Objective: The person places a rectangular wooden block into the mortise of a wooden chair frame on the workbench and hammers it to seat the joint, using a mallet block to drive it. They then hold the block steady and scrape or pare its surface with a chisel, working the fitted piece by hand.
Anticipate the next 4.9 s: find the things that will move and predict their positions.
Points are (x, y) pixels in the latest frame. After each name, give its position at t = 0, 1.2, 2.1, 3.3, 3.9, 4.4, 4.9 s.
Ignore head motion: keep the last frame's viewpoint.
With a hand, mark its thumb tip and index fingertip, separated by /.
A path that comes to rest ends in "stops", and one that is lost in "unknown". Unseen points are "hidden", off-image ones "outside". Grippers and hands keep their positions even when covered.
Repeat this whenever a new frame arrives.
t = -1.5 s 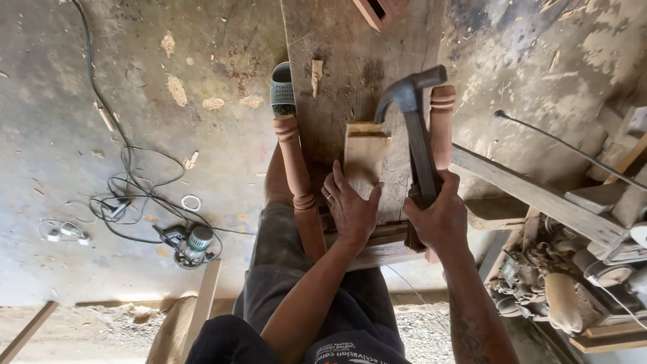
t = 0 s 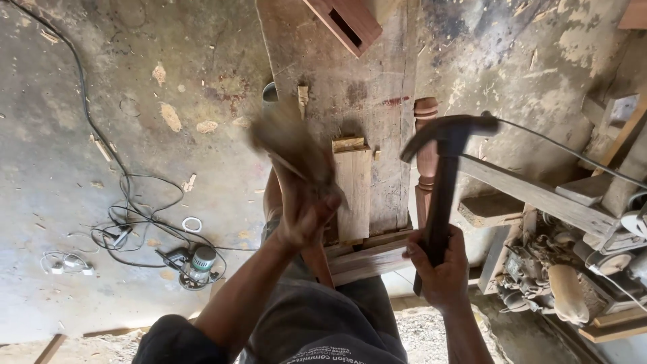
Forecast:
claw hammer: (444, 187) (459, 169) (486, 168) (378, 202) (364, 189) (404, 191) (449, 153)
wide chisel with wooden handle: (308, 177) (350, 88) (359, 96) (290, 145) (322, 152) (347, 119) (365, 95)
left hand: (334, 186)/(319, 159) (366, 75)/(382, 61) (403, 96)/(393, 73) (324, 131)/(311, 145) (349, 136)/(350, 144) unknown
right hand: (415, 245)/(427, 227) (418, 217)/(437, 201) (433, 211)/(463, 191) (368, 226)/(392, 208) (356, 218)/(374, 203) (383, 210)/(401, 205) (427, 175)/(447, 165)

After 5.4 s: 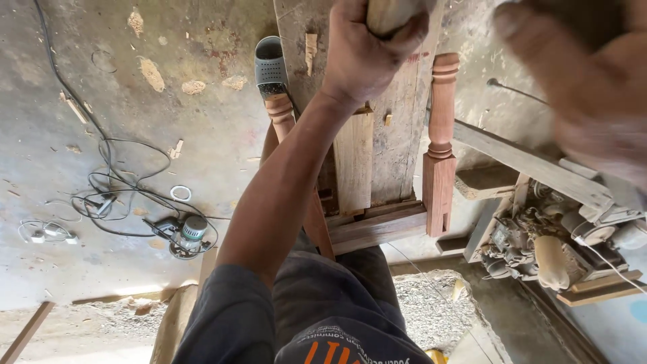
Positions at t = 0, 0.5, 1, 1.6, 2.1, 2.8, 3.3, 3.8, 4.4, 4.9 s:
claw hammer: (591, 25) outside outside outside (535, 12) outside outside outside (646, 166) outside
wide chisel with wooden handle: (386, 25) (376, 12) (378, 4) (379, 26) (389, 32) (374, 19) (351, 19) (368, 29) (371, 13) (378, 25)
left hand: (428, 16)/(416, 3) outside outside outside/(418, 4) (427, 13)/(420, 9) outside outside (417, 8)/outside (413, 2)/outside (414, 13)/(401, 1)

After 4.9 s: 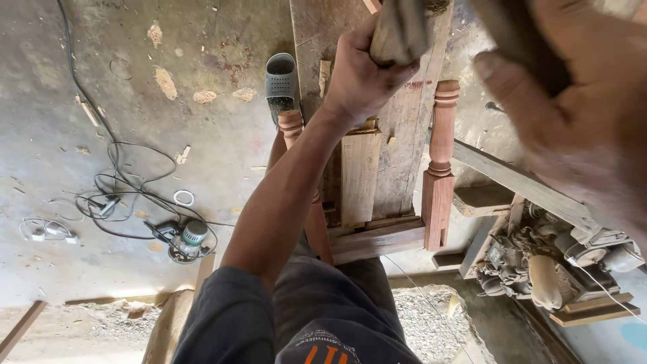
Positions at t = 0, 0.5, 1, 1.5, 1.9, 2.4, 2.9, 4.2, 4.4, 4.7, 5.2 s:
claw hammer: (521, 40) (525, 33) (587, 68) (563, 143) (583, 177) (541, 198) (455, 164) (498, 207) (504, 210) (441, 182) (482, 215)
wide chisel with wooden handle: (389, 56) (387, 55) (396, 51) (444, 102) (432, 96) (428, 123) (421, 140) (384, 128) (421, 144) (406, 150) (382, 159)
left hand: (421, 48)/(410, 37) (418, 49)/(406, 42) (440, 39)/(429, 45) (474, 108)/(482, 84) (465, 96)/(459, 92) (447, 125)/(456, 121) (458, 159)/(464, 138) (416, 128)/(410, 134) (449, 149)/(442, 149) (434, 152)/(432, 154) (413, 159)/(409, 151)
right hand: (486, 69)/outside (488, 71)/(489, 55) (554, 75)/(575, 23) (572, 176)/(635, 108) (614, 223)/outside (576, 258)/outside (496, 240)/(562, 191) (557, 281)/(620, 236) (568, 287)/(644, 244) (496, 256)/(545, 200) (536, 282)/(603, 244)

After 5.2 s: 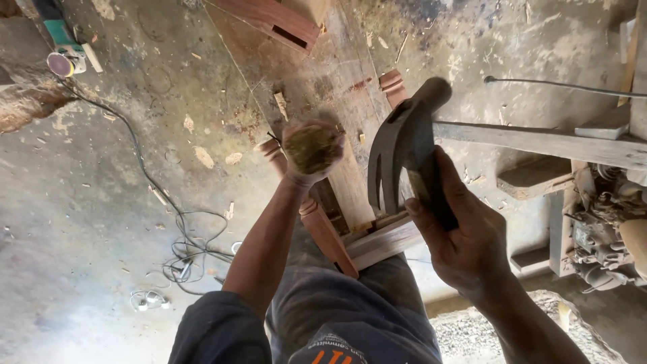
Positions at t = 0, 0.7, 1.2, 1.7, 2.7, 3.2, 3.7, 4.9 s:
claw hammer: (423, 172) (401, 197) (409, 214) stops
wide chisel with wooden handle: (312, 150) (281, 208) (408, 251) (370, 204) (415, 234) (408, 240) (363, 209) (370, 209)
pale rectangular wooden block: (350, 188) (350, 188) (350, 188) (338, 168) (363, 166) (320, 116) (308, 110) (314, 112)
left hand: (339, 142)/(334, 137) (305, 199)/(292, 184) (388, 259)/(406, 245) (314, 137)/(328, 136) (384, 152)/(370, 107) (345, 140)/(388, 116) (366, 126)/(361, 116) (371, 127)/(372, 118)
right hand: (413, 200)/(441, 147) (399, 211)/(413, 184) (408, 242)/(387, 239) (358, 212)/(354, 203) (387, 258)/(424, 233) (389, 269)/(422, 247) (347, 237)/(362, 220) (357, 228)/(367, 212)

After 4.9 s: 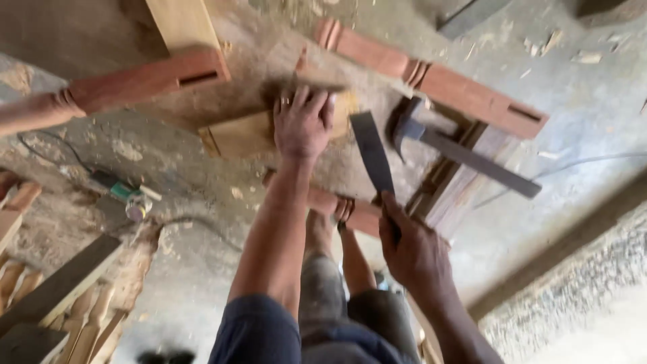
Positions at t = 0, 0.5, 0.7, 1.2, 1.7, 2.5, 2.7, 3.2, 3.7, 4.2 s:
wide chisel with wooden handle: (383, 186) (386, 185) (387, 179) (384, 175) (384, 180) (383, 182) (377, 166) (378, 163) (379, 180) (379, 180)
left hand: (332, 96)/(328, 86) (331, 93)/(326, 79) (333, 95)/(325, 94) (332, 99)/(328, 85) (332, 99)/(326, 89) (329, 99)/(323, 93) (330, 98)/(324, 94) stops
right hand: (381, 218)/(384, 191) (386, 215)/(386, 188) (387, 202)/(388, 174) (381, 209)/(384, 182) (381, 214)/(383, 187) (382, 215)/(384, 191) (376, 210)/(379, 181) (376, 204)/(380, 178) (377, 219)/(380, 194) (377, 213)/(383, 187)

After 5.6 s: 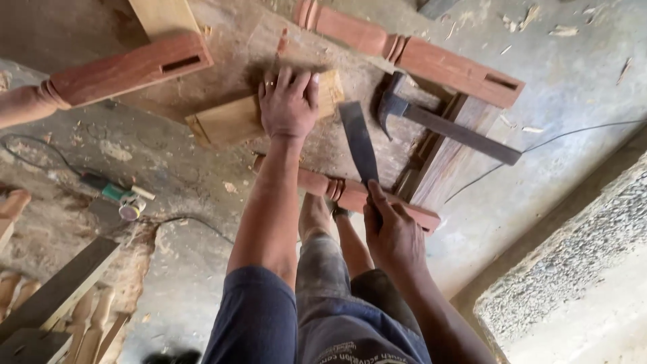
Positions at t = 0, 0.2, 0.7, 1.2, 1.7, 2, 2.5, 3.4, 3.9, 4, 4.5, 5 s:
wide chisel with wooden handle: (370, 179) (368, 178) (368, 177) (368, 171) (371, 135) (372, 172) (363, 155) (365, 151) (368, 172) (366, 164) stops
left hand: (316, 77)/(308, 81) (317, 77)/(308, 78) (317, 77)/(309, 78) (316, 76)/(308, 77) (315, 77)/(308, 78) (312, 78)/(305, 80) (311, 76)/(304, 78) (312, 67)/(305, 70) (311, 77)/(304, 72) (313, 69)/(307, 61) (311, 78)/(304, 77) (311, 78)/(304, 80)
right hand: (366, 210)/(372, 186) (364, 208)/(370, 184) (362, 208)/(370, 182) (362, 200)/(369, 174) (369, 155)/(374, 129) (368, 201)/(373, 175) (360, 177)/(365, 149) (365, 175)/(370, 151) (366, 197)/(371, 172) (363, 186)/(367, 161) (366, 199)/(370, 173) (364, 182)/(369, 158)

